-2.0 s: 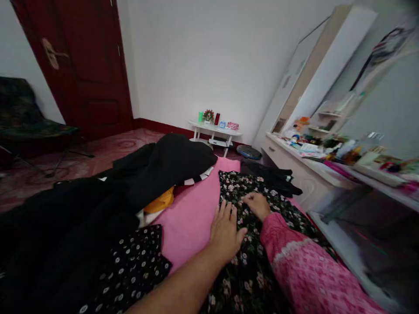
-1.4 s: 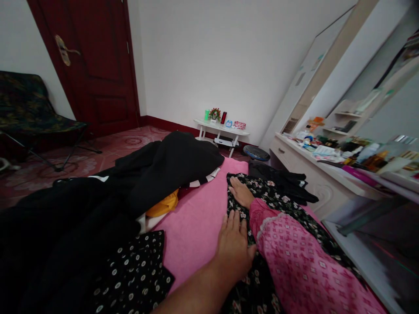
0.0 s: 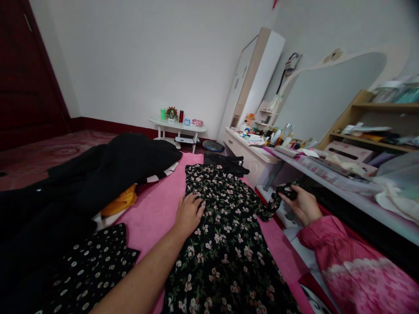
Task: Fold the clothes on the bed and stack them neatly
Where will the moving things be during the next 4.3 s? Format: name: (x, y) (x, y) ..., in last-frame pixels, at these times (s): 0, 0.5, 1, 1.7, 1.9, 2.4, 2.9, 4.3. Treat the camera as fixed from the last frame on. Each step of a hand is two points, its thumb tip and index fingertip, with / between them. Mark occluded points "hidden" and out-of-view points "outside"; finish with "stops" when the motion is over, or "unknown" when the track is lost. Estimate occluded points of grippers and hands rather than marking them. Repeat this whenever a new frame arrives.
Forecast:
black floral dress: (221, 231) (220, 230) (220, 230) (213, 229) (210, 227) (208, 219) (210, 207) (208, 243)
left hand: (204, 206)/(204, 201) (205, 211)/(213, 206) (196, 203)/(204, 193) (201, 156)/(210, 152) (183, 160)/(192, 155) (206, 199)/(204, 191) (206, 202)/(203, 192) outside
right hand: (289, 182)/(291, 183) (256, 213)/(249, 203) (272, 275)/(265, 264) (248, 268)/(241, 254) (233, 298)/(222, 275) (226, 201)/(225, 203) (216, 178)/(214, 173) outside

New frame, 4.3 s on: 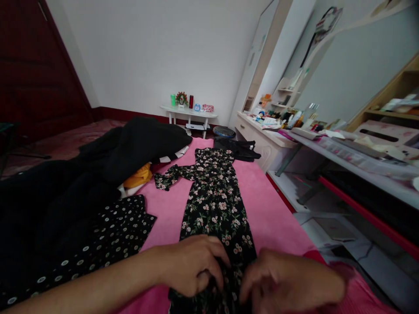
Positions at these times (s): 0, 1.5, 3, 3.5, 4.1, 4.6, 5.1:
black floral dress: (215, 214) (215, 199) (216, 208) (215, 202) (209, 202) (206, 201) (205, 196)
left hand: (204, 278)/(229, 300) (248, 261)/(239, 259) (199, 275)/(207, 283) (201, 175)/(198, 179) (190, 172)/(189, 160) (193, 171)/(189, 162) (196, 170)/(191, 165)
right hand: outside/(243, 309) (237, 184)/(232, 178) (233, 269)/(218, 257) (230, 184)/(227, 183) (225, 172)/(227, 163) (202, 168)/(200, 168) (207, 155)/(206, 156)

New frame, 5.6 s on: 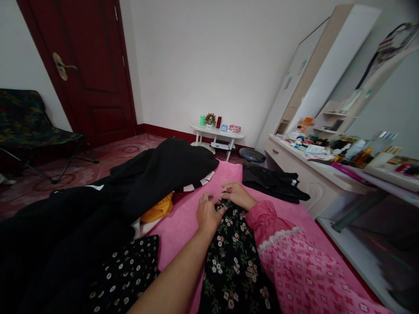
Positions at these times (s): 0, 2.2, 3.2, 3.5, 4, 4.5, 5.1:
black floral dress: (234, 257) (287, 232) (274, 266) (264, 249) (258, 247) (280, 190) (264, 178)
left hand: (225, 208)/(221, 204) (226, 212)/(239, 207) (247, 269)/(256, 258) outside (214, 209)/(219, 204) (217, 209)/(219, 203) (220, 211)/(222, 205)
right hand: (222, 196)/(223, 197) (317, 231)/(310, 223) (260, 226)/(262, 217) (236, 229)/(247, 215) (268, 258)/(248, 228) (293, 175)/(277, 176) (276, 187)/(268, 172)

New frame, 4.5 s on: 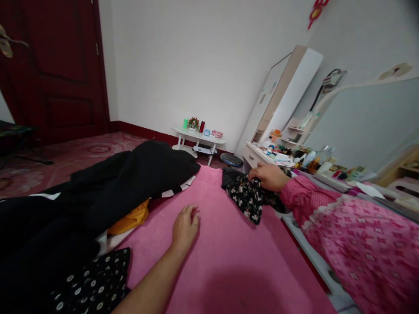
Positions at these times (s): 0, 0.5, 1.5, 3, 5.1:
black floral dress: (252, 194) (240, 182) (249, 178) (256, 190) (256, 190)
black dress with polka-dot sleeves: (49, 270) (49, 270) (49, 270) (49, 270) (202, 257)
left hand: (196, 214)/(198, 208) (199, 216)/(201, 210) (199, 220)/(203, 214) (201, 231)/(206, 227) (203, 245)/(200, 225)
right hand: (263, 180)/(250, 181) (251, 190)/(244, 177) (234, 167)/(236, 167) (210, 242)/(217, 224) (280, 235)/(284, 224)

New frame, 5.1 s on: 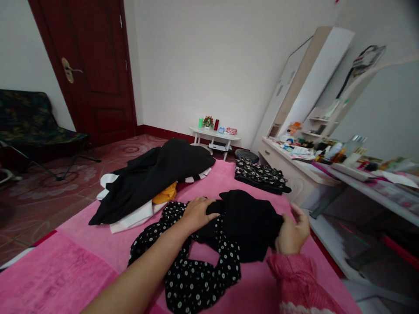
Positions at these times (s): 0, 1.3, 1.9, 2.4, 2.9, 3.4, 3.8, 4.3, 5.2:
black dress with polka-dot sleeves: (219, 229) (218, 230) (237, 219) (235, 225) (219, 211) (203, 233) (203, 234) (233, 218) (226, 209)
left hand: (219, 215)/(217, 202) (233, 283)/(239, 264) (213, 220)/(216, 194) (211, 245)/(222, 225) (172, 180)/(179, 175) (179, 182)/(187, 178) (186, 212)/(186, 195) (174, 163)/(171, 156) (206, 238)/(215, 235)
right hand: (284, 210)/(290, 203) (257, 216)/(254, 205) unknown

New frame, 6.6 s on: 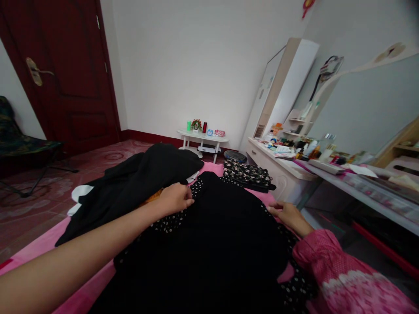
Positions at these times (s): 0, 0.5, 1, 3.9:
black dress with polka-dot sleeves: (213, 244) (215, 236) (211, 240) (221, 236)
right hand: (267, 210)/(268, 208) (241, 205)/(244, 201) (254, 189)/(254, 178) (311, 274)/(298, 241)

